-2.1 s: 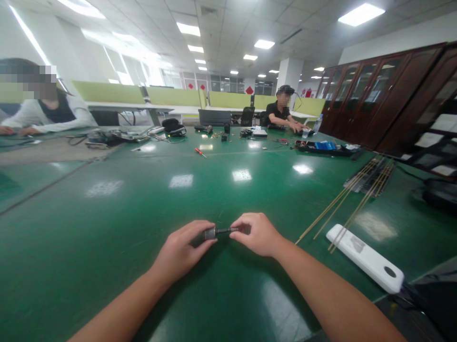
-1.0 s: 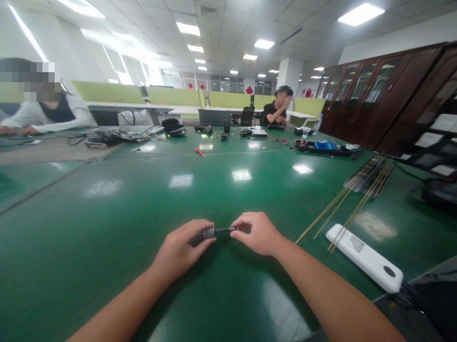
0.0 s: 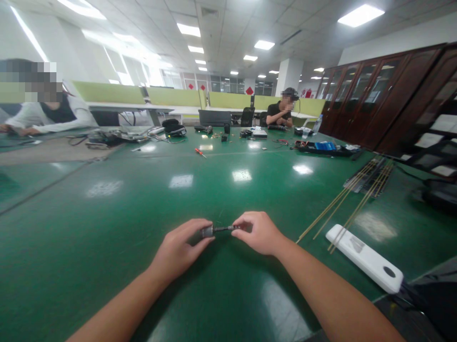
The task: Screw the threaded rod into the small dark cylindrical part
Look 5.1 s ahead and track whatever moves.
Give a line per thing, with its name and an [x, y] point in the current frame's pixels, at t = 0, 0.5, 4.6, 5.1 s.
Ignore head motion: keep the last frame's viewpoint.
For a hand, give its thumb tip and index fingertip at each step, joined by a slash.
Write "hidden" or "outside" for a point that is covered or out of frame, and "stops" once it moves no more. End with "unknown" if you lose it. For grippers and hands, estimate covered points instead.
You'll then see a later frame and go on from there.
right hand: [234, 233]/[232, 231] [234, 233]/[233, 231] [229, 266]/[221, 254] [228, 266]/[221, 255]

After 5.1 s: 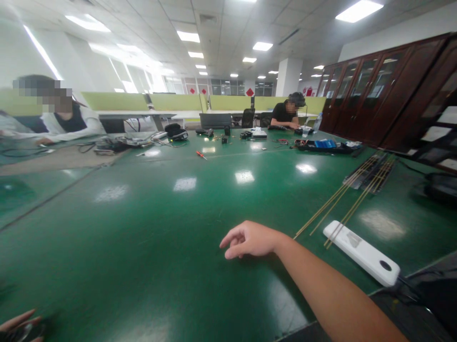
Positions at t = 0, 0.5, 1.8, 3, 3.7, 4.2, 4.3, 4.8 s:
dark threaded rod: hidden hidden [209, 211] [216, 220] stops
right hand: [225, 261]/[219, 251] [226, 249]/[220, 235] [215, 226]/[215, 212] [210, 227]/[210, 219] [211, 226]/[211, 223] stops

